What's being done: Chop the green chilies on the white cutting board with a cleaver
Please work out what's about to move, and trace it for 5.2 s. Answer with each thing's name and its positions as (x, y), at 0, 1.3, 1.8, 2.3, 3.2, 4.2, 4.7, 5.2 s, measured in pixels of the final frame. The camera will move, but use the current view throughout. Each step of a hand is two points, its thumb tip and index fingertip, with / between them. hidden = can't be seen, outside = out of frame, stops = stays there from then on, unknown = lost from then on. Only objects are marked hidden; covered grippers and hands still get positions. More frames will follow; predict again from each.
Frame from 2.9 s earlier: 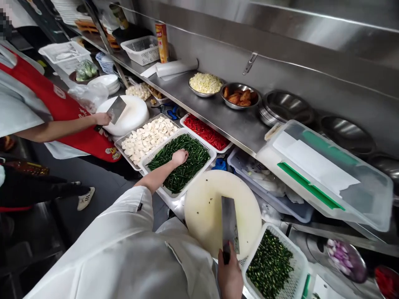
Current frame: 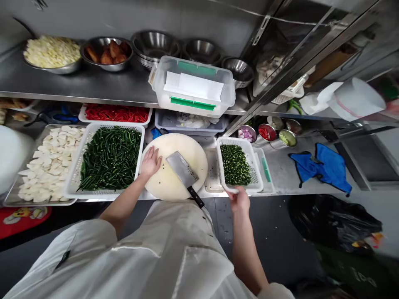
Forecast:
steel cleaver with black handle: (184, 172) (184, 172) (184, 172) (184, 172) (184, 172) (184, 172) (182, 172) (163, 185)
small white perforated basket: (239, 165) (246, 170) (305, 184) (306, 185) (311, 181) (224, 168) stops
batch of chopped green chilies: (236, 164) (242, 170) (302, 182) (288, 176) (258, 172) hidden hidden hidden
left hand: (161, 158)/(158, 149) (159, 158)/(158, 148) (159, 158)/(158, 148) (160, 158)/(158, 148) (159, 158)/(158, 148) (115, 172)/(101, 165) (118, 182)/(114, 165) (107, 165)/(104, 156)
right hand: (234, 187)/(237, 188) (253, 191)/(252, 192) (318, 198)/(317, 204) (313, 196)/(319, 211) (308, 202)/(302, 204) (203, 200)/(205, 199) (190, 193)/(193, 190) (184, 193)/(190, 194)

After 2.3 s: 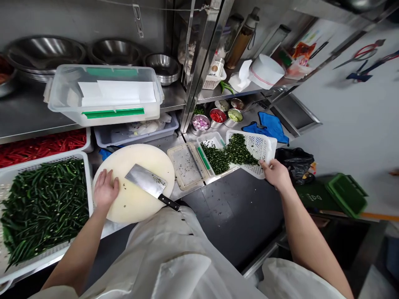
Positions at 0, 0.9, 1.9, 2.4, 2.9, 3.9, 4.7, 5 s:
steel cleaver with black handle: (148, 183) (148, 183) (148, 183) (146, 185) (126, 208) (155, 175) (140, 189) (146, 182)
small white perforated basket: (251, 153) (253, 148) (190, 162) stops
batch of chopped green chilies: (238, 150) (216, 155) hidden hidden hidden hidden hidden hidden
handful of whole green chilies: hidden hidden hidden hidden (38, 216) (140, 182) (140, 177) (135, 179)
left hand: (117, 180)/(112, 169) (117, 180)/(111, 169) (63, 219)/(39, 220) (75, 227)/(61, 210) (47, 217)/(38, 207) (138, 184)/(135, 168) (135, 182)/(140, 174) (133, 184)/(133, 169)
right hand: (257, 160)/(265, 170) (255, 166)/(254, 169) (178, 202)/(182, 199) (161, 201)/(165, 197) (153, 206)/(161, 204) (166, 186)/(163, 183) (158, 180)/(161, 180) (162, 172)/(163, 171)

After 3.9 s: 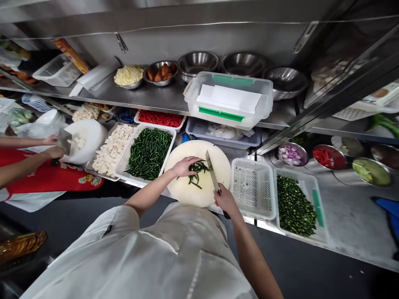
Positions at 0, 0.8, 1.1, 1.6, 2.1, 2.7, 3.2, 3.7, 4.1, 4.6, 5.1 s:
steel cleaver with black handle: (213, 174) (195, 177) (202, 175) (211, 183) (316, 214) (317, 280) (239, 182) (225, 173) (219, 173) (216, 159) (213, 159)
handful of whole green chilies: (198, 172) (199, 168) (196, 167) stops
left hand: (196, 173)/(201, 159) (194, 170)/(201, 166) (193, 170)/(199, 159) (192, 145)/(196, 144) (219, 190)/(224, 191) (207, 153)/(206, 146) (205, 178)/(207, 162) (208, 172)/(213, 166) (205, 176)/(212, 171) (205, 176)/(210, 173) (204, 177)/(208, 174)
right hand: (217, 190)/(215, 187) (213, 181)/(214, 182) (219, 176)/(220, 177) (234, 189)/(234, 187) (307, 225)/(300, 234) (313, 297)/outside (236, 201)/(237, 201) (225, 191)/(223, 189) (218, 191)/(219, 187) (217, 174)/(218, 174) (214, 175)/(216, 176)

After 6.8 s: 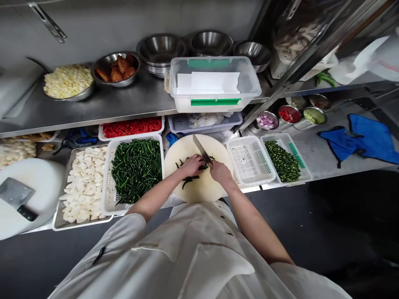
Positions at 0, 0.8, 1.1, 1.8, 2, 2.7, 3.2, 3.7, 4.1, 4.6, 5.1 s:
steel cleaver with black handle: (203, 151) (197, 151) (196, 152) (211, 155) (213, 152) (211, 153) (212, 152) (212, 151) (214, 153) stops
left hand: (204, 169)/(206, 165) (201, 170)/(202, 167) (200, 169)/(201, 167) (204, 171)/(198, 157) (209, 166)/(204, 152) (208, 166)/(208, 157) (209, 167)/(209, 162) (211, 170)/(213, 168) (214, 171)/(214, 168) (214, 168)/(211, 162) (213, 168)/(210, 162)
right hand: (210, 164)/(211, 165) (205, 163)/(206, 165) (205, 164)/(205, 166) (220, 166)/(220, 168) (224, 164)/(223, 165) (221, 167)/(220, 165) (222, 166)/(221, 165) (222, 166)/(221, 166) (223, 166)/(222, 166) stops

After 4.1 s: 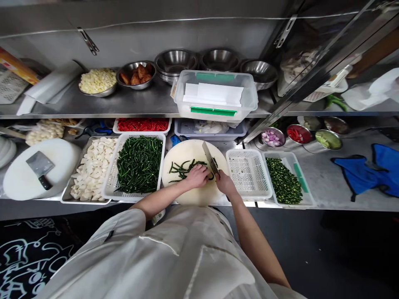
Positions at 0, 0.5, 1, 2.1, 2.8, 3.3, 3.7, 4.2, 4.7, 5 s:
steel cleaver with black handle: (210, 159) (211, 161) (212, 162) (205, 157) (203, 158) (199, 154) (200, 152) (200, 149) (203, 157) (208, 157)
left hand: (207, 178)/(208, 174) (207, 174)/(206, 168) (207, 174)/(206, 168) (207, 175)/(207, 171) (204, 174)/(205, 171) (202, 174)/(205, 171) (199, 168)/(200, 166) (196, 162)/(198, 163) (203, 175)/(200, 163) (204, 173)/(203, 161)
right hand: (217, 174)/(216, 174) (217, 174)/(217, 175) (218, 175)/(218, 177) (212, 170)/(214, 171) (210, 171)/(211, 172) (205, 166)/(206, 168) (205, 163)/(205, 166) (204, 162)/(205, 162) (210, 167)/(210, 169) (215, 170)/(215, 172)

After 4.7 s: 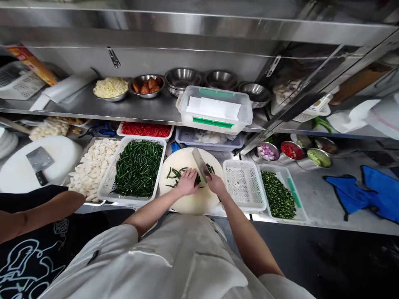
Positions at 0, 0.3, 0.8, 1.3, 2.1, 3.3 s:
left hand: (200, 183)/(199, 171) (201, 181)/(201, 169) (201, 182)/(202, 180) (200, 183)/(202, 181) (198, 181)/(200, 180) (199, 181)/(198, 178)

